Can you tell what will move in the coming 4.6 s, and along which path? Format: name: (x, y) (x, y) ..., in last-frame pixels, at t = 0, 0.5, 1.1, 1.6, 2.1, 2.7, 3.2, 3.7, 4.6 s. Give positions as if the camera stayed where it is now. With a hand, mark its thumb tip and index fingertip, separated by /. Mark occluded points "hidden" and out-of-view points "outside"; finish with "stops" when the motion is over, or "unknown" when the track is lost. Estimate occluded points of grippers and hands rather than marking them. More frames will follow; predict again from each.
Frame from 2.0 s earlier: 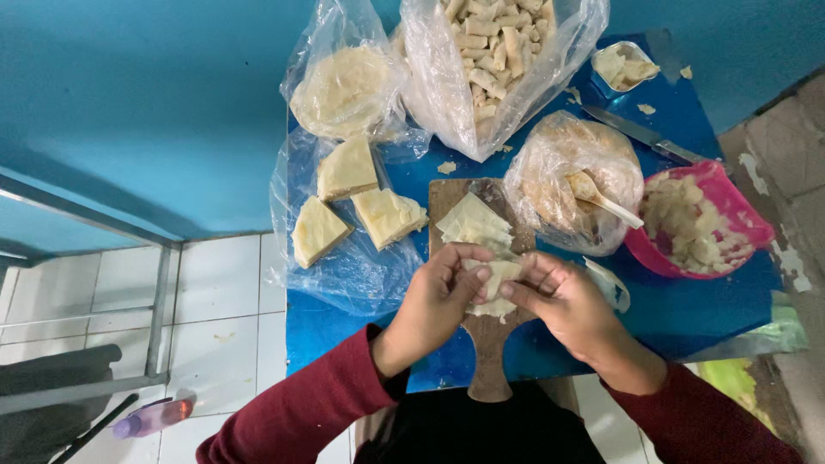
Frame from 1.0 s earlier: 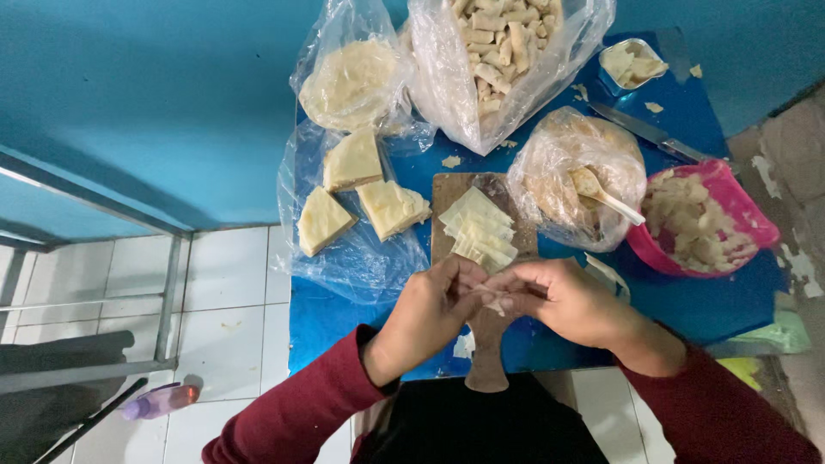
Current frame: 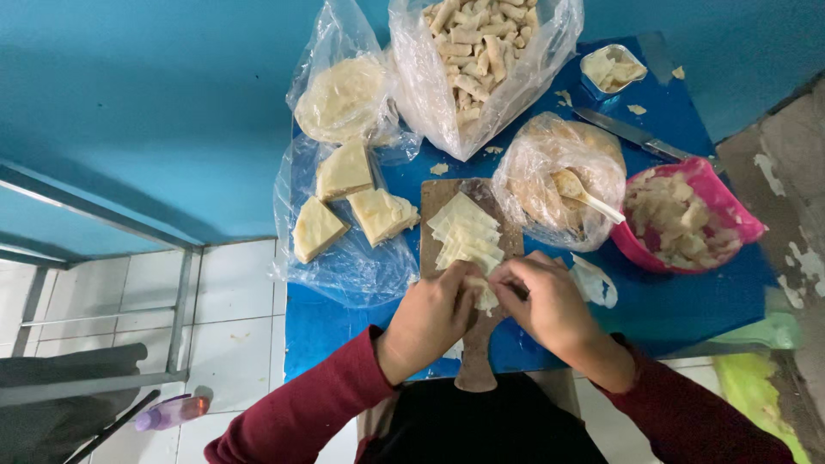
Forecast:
white plastic spoon: (588, 197) (588, 197) (588, 197) (583, 188) (592, 178) (547, 260) (500, 291) (589, 190) (598, 202)
left hand: (475, 292)/(475, 271) (478, 300)/(478, 268) (479, 296)/(477, 283) (478, 294)/(478, 282) (467, 292)/(455, 286) (464, 296)/(454, 290) (460, 293)/(452, 292) (478, 292)/(467, 281) (482, 297)/(480, 275)
right hand: (496, 288)/(497, 278) (493, 287)/(496, 279) (502, 273)/(496, 261) (596, 196)/(608, 186) (611, 172)/(605, 169) (579, 259)/(567, 253) (537, 314)/(518, 303) (603, 234)/(604, 207) (516, 285)/(510, 277)

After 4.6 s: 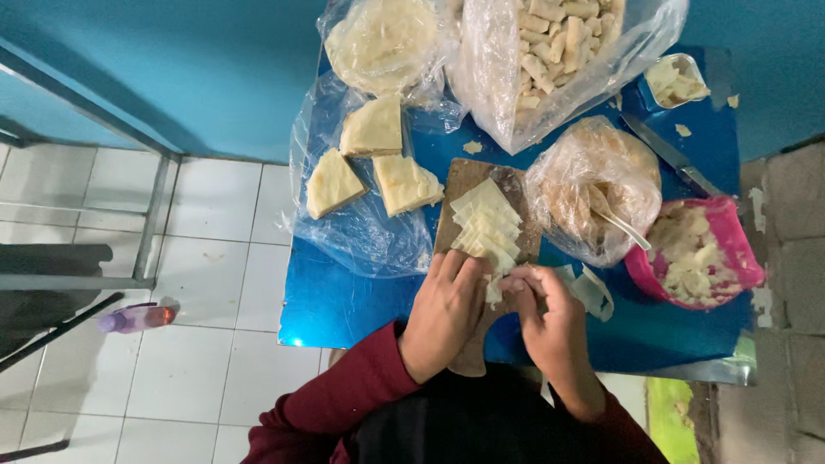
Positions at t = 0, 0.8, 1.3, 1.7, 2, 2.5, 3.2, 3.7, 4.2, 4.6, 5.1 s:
thin pastry wrapper: (495, 286) (495, 284) (491, 279) (488, 274) (486, 270) (482, 274) (491, 274) (488, 275) (486, 274) (486, 250) (521, 232)
left hand: (483, 287)/(487, 267) (481, 298)/(485, 277) (474, 289)/(484, 266) (473, 285)/(474, 272) (474, 278)/(486, 260) (468, 285)/(480, 269) (475, 280)/(479, 267) (472, 282)/(482, 265) (474, 274)/(476, 264) (466, 269)/(477, 236) (478, 258)/(482, 226)
right hand: (517, 281)/(512, 272) (508, 286)/(504, 273) (513, 283)/(502, 261) (504, 276)/(498, 265) (505, 268)/(503, 260) (492, 277)/(497, 262) (504, 283)/(501, 257) (505, 275)/(499, 264) (500, 267)/(499, 254) (503, 265)/(494, 243) (521, 243)/(514, 229)

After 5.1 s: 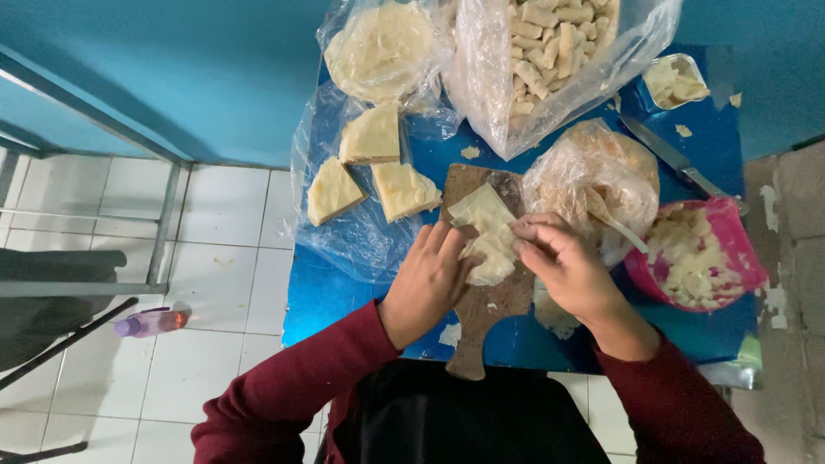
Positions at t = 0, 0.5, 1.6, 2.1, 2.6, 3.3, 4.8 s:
white plastic spoon: (616, 224) (616, 224) (606, 202) (628, 229) (515, 261) (611, 225) (606, 217)
thin pastry wrapper: (520, 236) (518, 269) hidden hidden hidden hidden hidden
left hand: (475, 263)/(477, 231) (507, 276)/(532, 255) (485, 196)/(491, 178) (465, 277)/(452, 276) (466, 274)/(457, 267) (474, 282)/(472, 270) (473, 291)/(477, 272)
right hand: (518, 247)/(511, 233) (521, 280)/(514, 261) (625, 202)/(617, 196) (671, 240)/(662, 231) (558, 280)/(543, 267) (610, 253)/(617, 229) (501, 272)/(497, 259)

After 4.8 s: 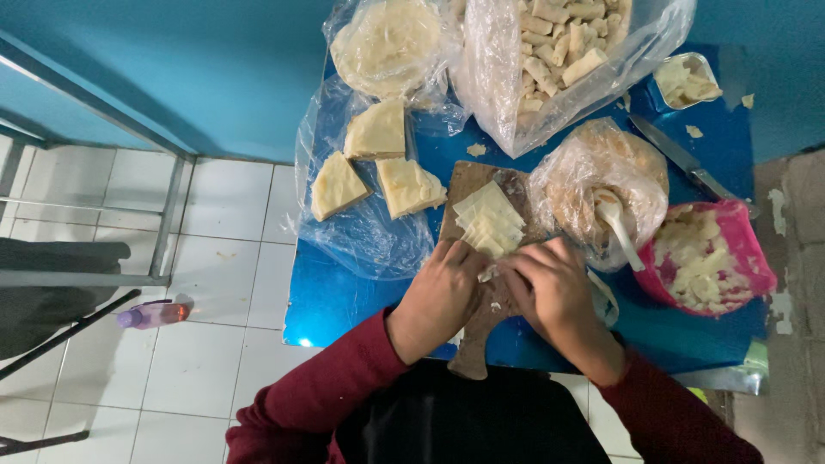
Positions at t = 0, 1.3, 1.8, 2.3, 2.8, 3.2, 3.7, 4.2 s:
thin pastry wrapper: (490, 272) (493, 250) (489, 245) (489, 237) (496, 224) (522, 242) hidden hidden
left hand: (477, 291)/(481, 272) (475, 279)/(481, 256) (469, 271)/(477, 255) (471, 264)/(480, 244) (470, 257)/(461, 249) (469, 255)/(459, 247) (472, 257)/(458, 248) (471, 264)/(457, 254)
right hand: (505, 272)/(502, 259) (500, 262)/(501, 254) (503, 258)/(498, 247) (503, 252)/(496, 241) (494, 243)/(498, 227) (522, 251)/(520, 236) (603, 216)/(636, 186) (604, 256)/(637, 239)

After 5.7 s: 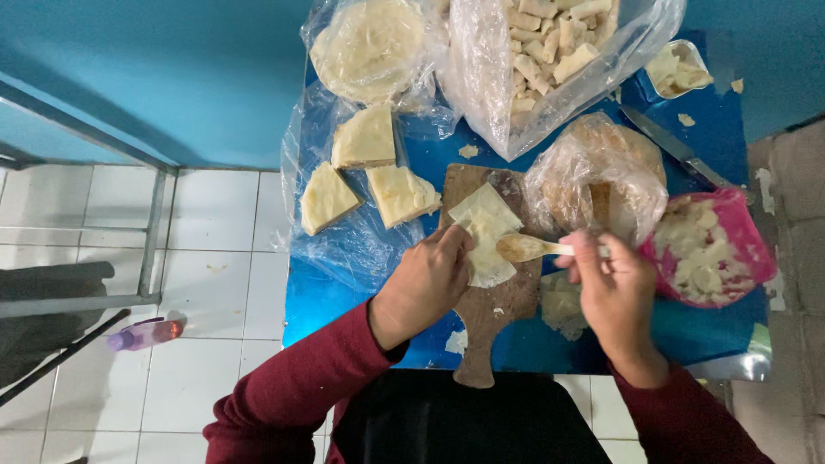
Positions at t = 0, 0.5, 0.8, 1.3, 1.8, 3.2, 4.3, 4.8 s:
white plastic spoon: (544, 247) (552, 259) (601, 216) stops
thin pastry wrapper: (489, 266) (489, 266) (493, 266) (490, 267) (484, 277) (484, 254) (490, 221) (509, 207)
left hand: (465, 259)/(464, 244) (471, 263)/(466, 242) (478, 259)/(477, 243) (478, 270)/(481, 251) (472, 282)/(484, 264) (473, 256)/(479, 245) (469, 244)/(474, 224) (471, 249)/(464, 238)
right hand: (577, 238)/(568, 242) (569, 294)/(570, 280) (568, 257)/(588, 230) (497, 282)/(511, 267) (495, 288)/(495, 270) (496, 256)/(494, 246) (503, 241)/(498, 230) (521, 217)/(524, 199)

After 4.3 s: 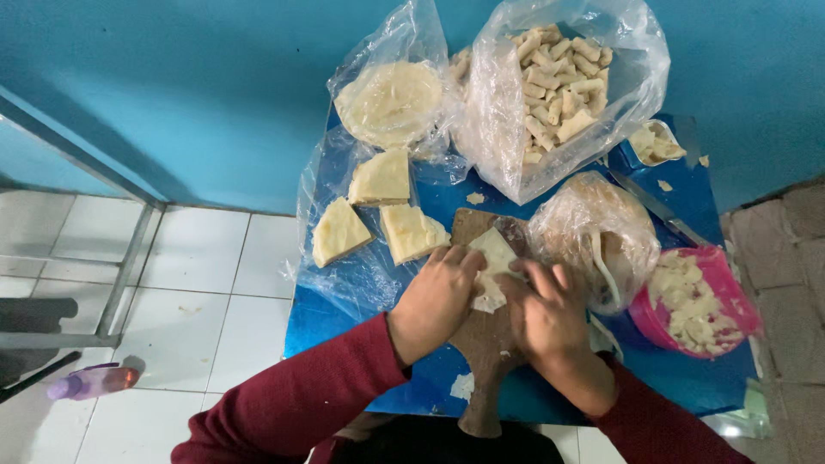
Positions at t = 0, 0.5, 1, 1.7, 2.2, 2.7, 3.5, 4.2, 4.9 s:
white plastic spoon: (602, 264) (602, 264) (602, 264) (611, 235) (616, 240) (633, 251) (517, 300) (608, 276) (608, 276)
thin pastry wrapper: (496, 267) (517, 253) hidden hidden hidden hidden hidden hidden hidden
left hand: (474, 290)/(480, 270) (474, 295)/(468, 285) (474, 289)/(465, 284) (480, 289)/(472, 280) (480, 286)/(477, 274) (479, 293)/(480, 271) (473, 292)/(479, 264) (489, 296)/(498, 268) (480, 310)/(487, 288)
right hand: (507, 288)/(502, 278) (526, 265)/(529, 248) (636, 183)/(649, 163) (612, 239)/(616, 224) (617, 239)/(625, 233) (667, 250)/(655, 250) (539, 329)/(536, 312) (511, 302)/(514, 292) (509, 312)/(511, 295)

